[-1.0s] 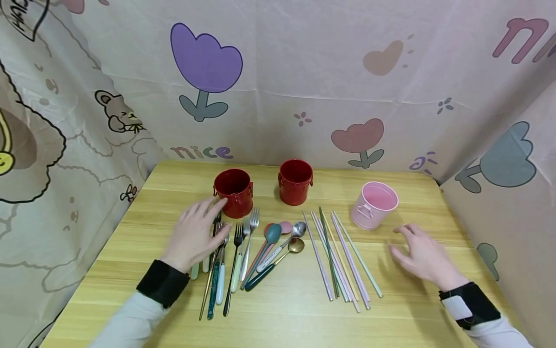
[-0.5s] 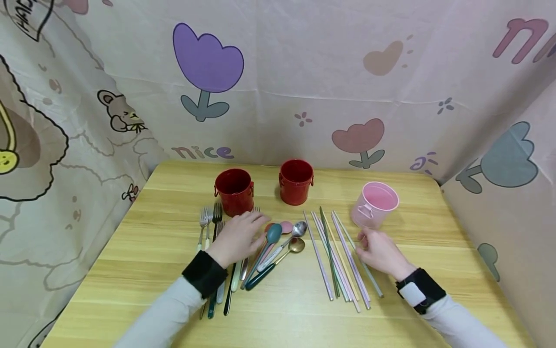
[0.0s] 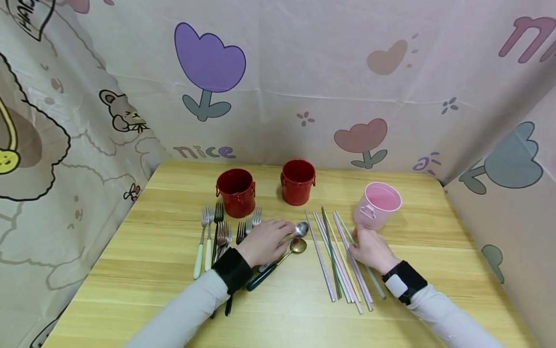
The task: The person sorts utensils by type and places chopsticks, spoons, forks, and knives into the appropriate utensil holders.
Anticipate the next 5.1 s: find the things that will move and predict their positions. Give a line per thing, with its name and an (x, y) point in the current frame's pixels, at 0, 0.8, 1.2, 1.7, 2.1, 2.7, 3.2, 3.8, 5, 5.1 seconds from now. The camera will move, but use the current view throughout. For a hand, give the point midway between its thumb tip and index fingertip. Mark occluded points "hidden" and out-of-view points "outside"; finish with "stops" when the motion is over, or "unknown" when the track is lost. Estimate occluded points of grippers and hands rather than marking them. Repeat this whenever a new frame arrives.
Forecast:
red metal bucket: (297, 183) (297, 183) (298, 182) (298, 183) (296, 187) (294, 195) stops
pale mint chopstick: (361, 254) (360, 249) (349, 213) (340, 166) (330, 146) (305, 158) (300, 167) stops
left hand: (288, 238) (283, 191) (290, 175) (290, 174) (291, 179) (289, 191) stops
right hand: (349, 244) (348, 238) (340, 201) (337, 157) (327, 141) (300, 149) (298, 166) (328, 195) (347, 256) (347, 258)

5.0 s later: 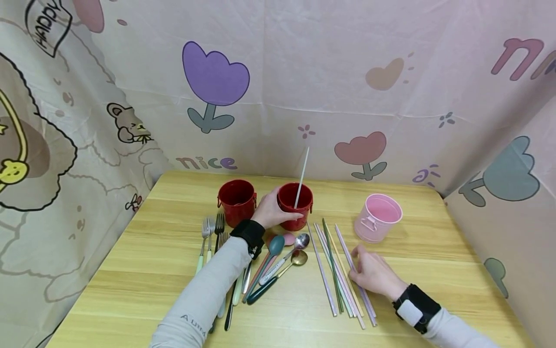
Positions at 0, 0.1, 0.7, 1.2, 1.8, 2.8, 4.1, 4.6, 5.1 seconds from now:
light pink chopstick: (355, 271) (356, 271) (356, 270) (355, 268) (355, 256) (325, 188) (300, 176) stops
right hand: (348, 267) (348, 269) (350, 273) (351, 272) (348, 255) (320, 191) (302, 170) (311, 183) (326, 207)

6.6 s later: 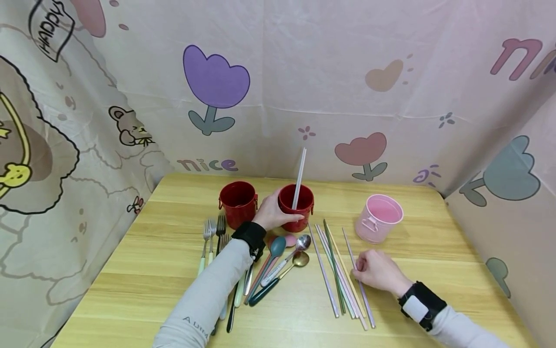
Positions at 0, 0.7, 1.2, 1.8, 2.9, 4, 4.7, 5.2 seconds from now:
lavender chopstick: (358, 276) (360, 275) (361, 269) (358, 259) (332, 209) (322, 168) (302, 179) (302, 179)
right hand: (354, 275) (355, 277) (354, 272) (350, 259) (327, 210) (314, 172) (308, 194) (313, 208)

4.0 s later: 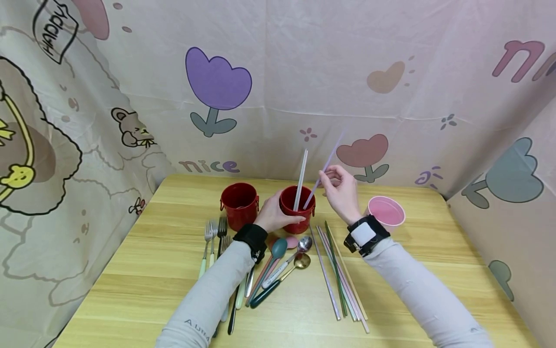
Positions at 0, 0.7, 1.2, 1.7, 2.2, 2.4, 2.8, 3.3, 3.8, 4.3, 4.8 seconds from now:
lavender chopstick: (324, 169) (303, 181) stops
right hand: (316, 173) (309, 195) (315, 210) (321, 225) (330, 238) (333, 245) (336, 257) (335, 269) stops

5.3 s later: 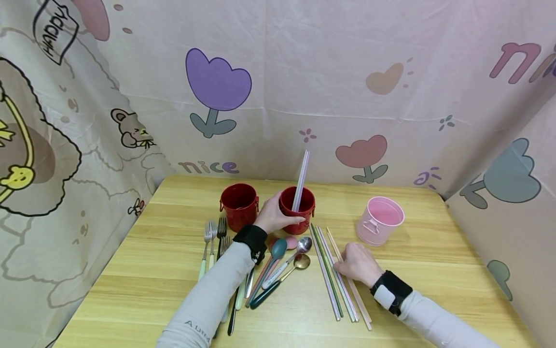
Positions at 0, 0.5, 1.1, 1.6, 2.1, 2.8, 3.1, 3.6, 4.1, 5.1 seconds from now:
pale yellow chopstick: (348, 274) (350, 271) (346, 247) (333, 215) (325, 179) (321, 163) (314, 171) (306, 182) stops
right hand: (337, 271) (342, 267) (337, 238) (326, 210) (321, 175) (316, 162) (308, 171) (312, 192) (324, 224) (338, 257)

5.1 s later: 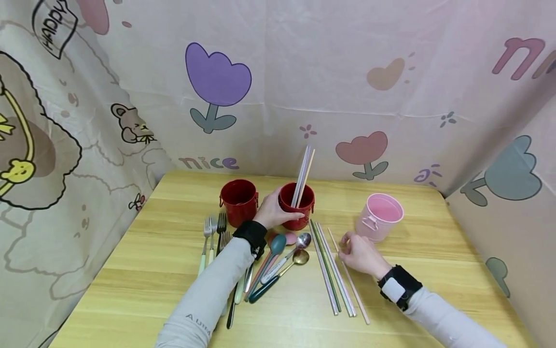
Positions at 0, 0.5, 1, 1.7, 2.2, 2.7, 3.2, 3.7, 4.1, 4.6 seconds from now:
light pink chopstick: (347, 275) (347, 275) (348, 275) (352, 272) (349, 265) (347, 255) (340, 239) (327, 209) (323, 177) (332, 158)
right hand: (337, 254) (339, 261) (337, 265) (338, 265) (337, 256) (335, 243) (329, 228) (320, 199) (319, 169) (327, 155)

